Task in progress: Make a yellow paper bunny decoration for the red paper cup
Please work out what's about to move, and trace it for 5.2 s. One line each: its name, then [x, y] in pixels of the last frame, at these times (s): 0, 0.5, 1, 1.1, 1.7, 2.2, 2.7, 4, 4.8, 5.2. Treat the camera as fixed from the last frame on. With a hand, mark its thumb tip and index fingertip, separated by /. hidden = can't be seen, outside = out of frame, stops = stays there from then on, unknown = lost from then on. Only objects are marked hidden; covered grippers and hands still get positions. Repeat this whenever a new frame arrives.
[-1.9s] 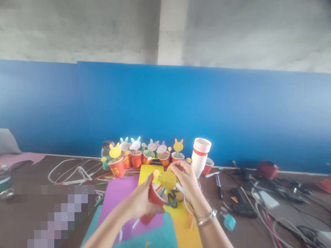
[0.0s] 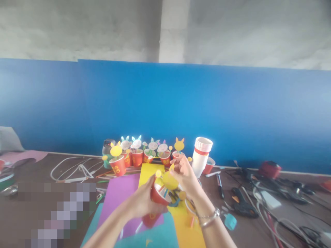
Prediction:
red paper cup with yellow bunny head and straw arms: [157, 198] [157, 197] [157, 198] [158, 198] [155, 195] [138, 188] [136, 196] [137, 202] stops
small yellow paper ear: [172, 167] [170, 165] [172, 167] [172, 167] [165, 161] [141, 158] [139, 167] [143, 166] stops
left hand: [169, 211]/[158, 174] [168, 207]/[157, 171] [169, 210]/[159, 173] [169, 210]/[160, 174] [164, 197]/[150, 168] [148, 182]/[129, 161] [146, 188]/[132, 169] [146, 176]/[149, 172] [137, 168]/[140, 166] [152, 174]/[152, 170]
right hand: [170, 171]/[173, 156] [168, 169]/[168, 169] [167, 170]/[170, 176] [167, 170]/[171, 177] [173, 162]/[170, 160] [174, 185]/[169, 188] [176, 190]/[170, 193] [176, 203]/[170, 199] [171, 201]/[166, 201] [164, 184]/[161, 185]

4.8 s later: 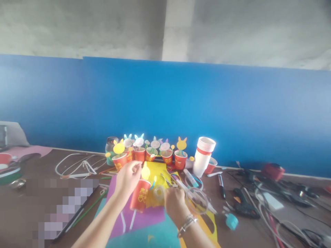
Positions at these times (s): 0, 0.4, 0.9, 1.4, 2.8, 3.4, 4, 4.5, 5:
white and blue glue stick: [191, 178] [191, 178] [189, 176] [187, 174] [165, 176] [168, 175] [176, 169] [190, 172] [193, 177]
left hand: [140, 166]/[142, 164] [155, 172]/[154, 169] [164, 177]/[160, 181] [162, 177]/[158, 182] [159, 177]/[163, 177] [158, 173]/[160, 174] [160, 176]/[162, 178] [160, 177]/[160, 176] [159, 182]/[162, 174]
right hand: [172, 199]/[167, 199] [166, 182]/[163, 183] [179, 170]/[178, 175] [188, 177]/[188, 176] [164, 177]/[168, 184] [166, 175]/[167, 177] [175, 168]/[175, 168] [190, 175]/[190, 174] [181, 176]/[179, 175]

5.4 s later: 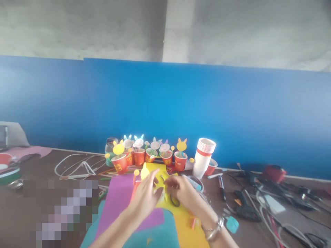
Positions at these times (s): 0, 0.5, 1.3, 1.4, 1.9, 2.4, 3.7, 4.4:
red paper cup with yellow bunny head and straw arms: [137, 194] [143, 193] [174, 208] [174, 208] [175, 210] [176, 211] stops
small yellow paper ear: [145, 166] [149, 158] [172, 166] stops
small yellow paper ear: [164, 182] [172, 174] [181, 167] stops
left hand: [157, 187]/[157, 169] [148, 188]/[137, 160] [174, 210]/[154, 168] [175, 209]/[154, 169] [176, 210]/[156, 170] [177, 209]/[156, 170] [177, 213]/[156, 170] [178, 213]/[157, 171]
right hand: [168, 189]/[165, 186] [174, 173]/[174, 173] [181, 168]/[182, 168] [181, 168]/[182, 168] [180, 169]/[181, 169] [180, 168]/[180, 168] [176, 172]/[178, 175] [176, 171]/[180, 177]

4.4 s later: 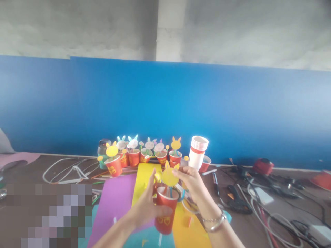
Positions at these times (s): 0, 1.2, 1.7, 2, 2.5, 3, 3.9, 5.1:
red paper cup with yellow bunny head and straw arms: [166, 209] [142, 173] [140, 172] [140, 174] [140, 174] [149, 181] [151, 184] [149, 182]
small yellow paper ear: [167, 165] [134, 144] [126, 144] [129, 146] [134, 144] [145, 145] [150, 147] [149, 147]
small yellow paper ear: [177, 167] [142, 142] [135, 140] [137, 143] [142, 143] [154, 143] [158, 147] [158, 146]
black-handled scissors: [168, 191] [168, 191] [168, 191] [167, 189] [165, 194] [162, 200] [163, 204] [159, 204]
left hand: [173, 212]/[152, 171] [146, 170]/[130, 155] [142, 167]/[135, 159] [143, 167]/[136, 160] [142, 166]/[137, 161] [150, 174]/[146, 161] [153, 176]/[147, 162] [151, 173]/[146, 163]
right hand: [170, 170]/[174, 176] [176, 163]/[173, 165] [186, 186]/[183, 191] [175, 196]/[169, 190] unknown

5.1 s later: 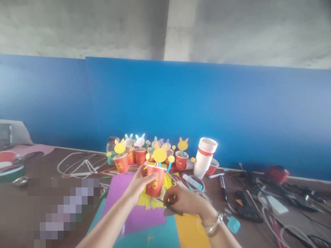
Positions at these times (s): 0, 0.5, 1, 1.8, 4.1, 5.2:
red paper cup with yellow bunny head and straw arms: [155, 180] [156, 181] [155, 180] [148, 169] [132, 164] [133, 163]
small yellow paper ear: [157, 146] [157, 146] [156, 146] [135, 143] [123, 142] [130, 141]
small yellow paper ear: [165, 146] [165, 147] [164, 146] [142, 141] [131, 139] [137, 141]
black-handled scissors: [167, 203] [167, 203] [166, 203] [166, 197] [176, 184] [177, 187]
left hand: [158, 172]/[153, 161] [157, 173]/[153, 165] [157, 172]/[152, 161] [147, 164]/[144, 158] [134, 163]/[126, 158] [133, 169]/[129, 163]
right hand: [163, 216]/[165, 209] [165, 217]/[166, 210] [164, 217]/[165, 209] [166, 212]/[166, 201] [172, 186]/[177, 186] [184, 194]/[180, 189]

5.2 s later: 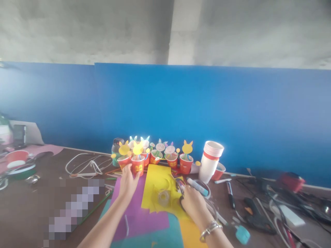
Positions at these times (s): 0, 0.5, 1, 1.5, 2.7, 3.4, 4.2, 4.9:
red paper cup with yellow bunny head and straw arms: [138, 165] [138, 165] [139, 164] [160, 173] [164, 175] [164, 174] [166, 177] [162, 179]
small yellow paper ear: [134, 143] [135, 143] [139, 142] [152, 140] [159, 141] [160, 143] [167, 146] [163, 155]
small yellow paper ear: [141, 143] [141, 143] [146, 143] [160, 139] [168, 141] [168, 143] [178, 147] [176, 157]
black-handled scissors: [182, 192] [181, 193] [179, 190] [189, 199] stops
left hand: [137, 171]/[133, 165] [139, 171]/[133, 164] [141, 172]/[132, 162] [164, 179]/[159, 170] [169, 183]/[162, 174] [168, 182]/[161, 172] [170, 188]/[165, 171] [170, 189]/[162, 169]
right hand: [188, 199]/[185, 194] [188, 202]/[183, 195] [187, 202]/[183, 199] [162, 186]/[163, 189] [164, 192]/[163, 195] [160, 191]/[161, 196] [181, 173]/[180, 173] [174, 181]/[176, 179]

